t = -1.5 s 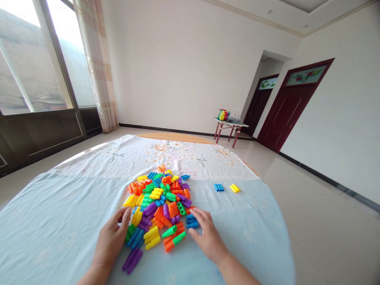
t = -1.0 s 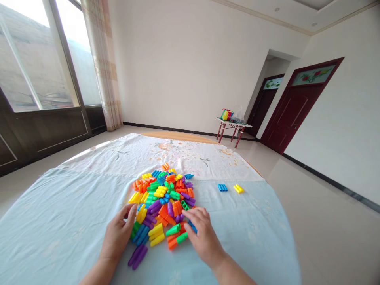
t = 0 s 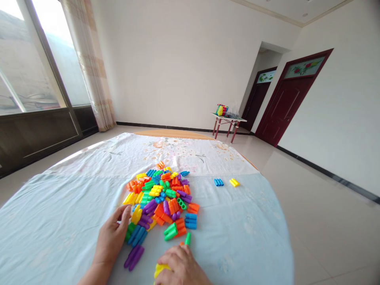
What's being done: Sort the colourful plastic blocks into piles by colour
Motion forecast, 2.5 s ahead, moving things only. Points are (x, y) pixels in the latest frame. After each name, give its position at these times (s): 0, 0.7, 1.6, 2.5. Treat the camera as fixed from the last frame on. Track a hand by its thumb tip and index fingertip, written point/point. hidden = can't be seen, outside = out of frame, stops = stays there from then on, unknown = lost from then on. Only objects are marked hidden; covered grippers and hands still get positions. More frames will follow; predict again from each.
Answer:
yellow three-tube block: (160, 271) (217, 206) (204, 217) (200, 221)
orange block with green peg: (186, 241) (184, 249) stops
orange three-tube block: (180, 228) (180, 228) (180, 228) (172, 231)
right hand: outside/(156, 283) (216, 210)/(215, 194) (204, 224)/(199, 205) (170, 241)/(173, 229)

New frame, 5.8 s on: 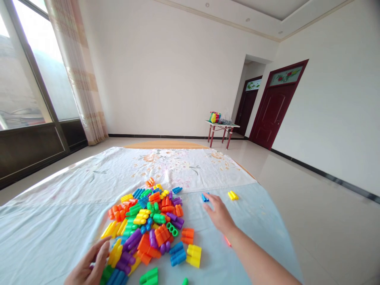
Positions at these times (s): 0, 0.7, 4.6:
purple three-tube block: (177, 201) (176, 204) (249, 225)
right hand: (206, 205)/(204, 194) (181, 215)/(177, 203) (250, 230)/(250, 218)

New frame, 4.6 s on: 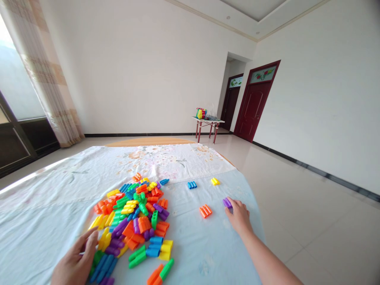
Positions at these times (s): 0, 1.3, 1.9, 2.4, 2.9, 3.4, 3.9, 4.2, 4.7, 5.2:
green three-tube block: hidden hidden hidden hidden hidden hidden (142, 205) (143, 206) (146, 207) (134, 216)
left hand: (98, 234)/(99, 232) (91, 247)/(94, 245) (96, 246)/(99, 242) (92, 246)/(96, 243) (93, 246)/(97, 243) (93, 246)/(97, 242) (94, 246)/(98, 240) stops
right hand: (228, 208)/(228, 198) (198, 234)/(191, 228) (194, 235)/(182, 228) (144, 241)/(129, 234) (152, 216)/(142, 210) (152, 192)/(148, 184) (152, 200)/(145, 202) (126, 210)/(120, 205) (114, 225)/(119, 215) (133, 216)/(127, 207)

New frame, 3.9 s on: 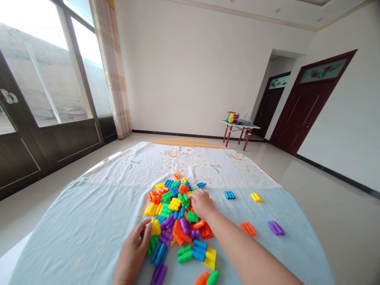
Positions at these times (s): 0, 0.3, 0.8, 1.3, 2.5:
green three-tube block: (185, 201) (186, 202) (187, 205) (184, 212) (270, 262)
right hand: (194, 199)/(187, 199) (174, 203)/(169, 197) (164, 213)/(167, 205) (185, 212)/(180, 202) (284, 279)/(260, 242)

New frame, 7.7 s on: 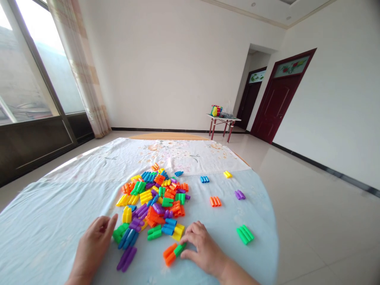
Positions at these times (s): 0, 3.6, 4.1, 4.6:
green three-tube block: (180, 198) (230, 233) (234, 238) (234, 238)
right hand: (180, 259)/(180, 246) (227, 240)/(230, 226) (226, 250)/(219, 242) (209, 257)/(200, 250)

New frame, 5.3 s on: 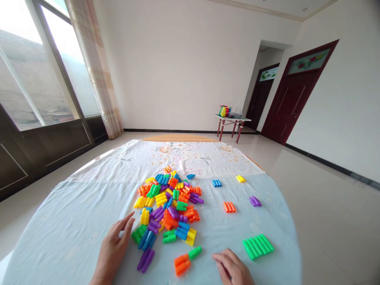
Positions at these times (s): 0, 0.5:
right hand: (221, 263)/(212, 259) (210, 256)/(202, 248)

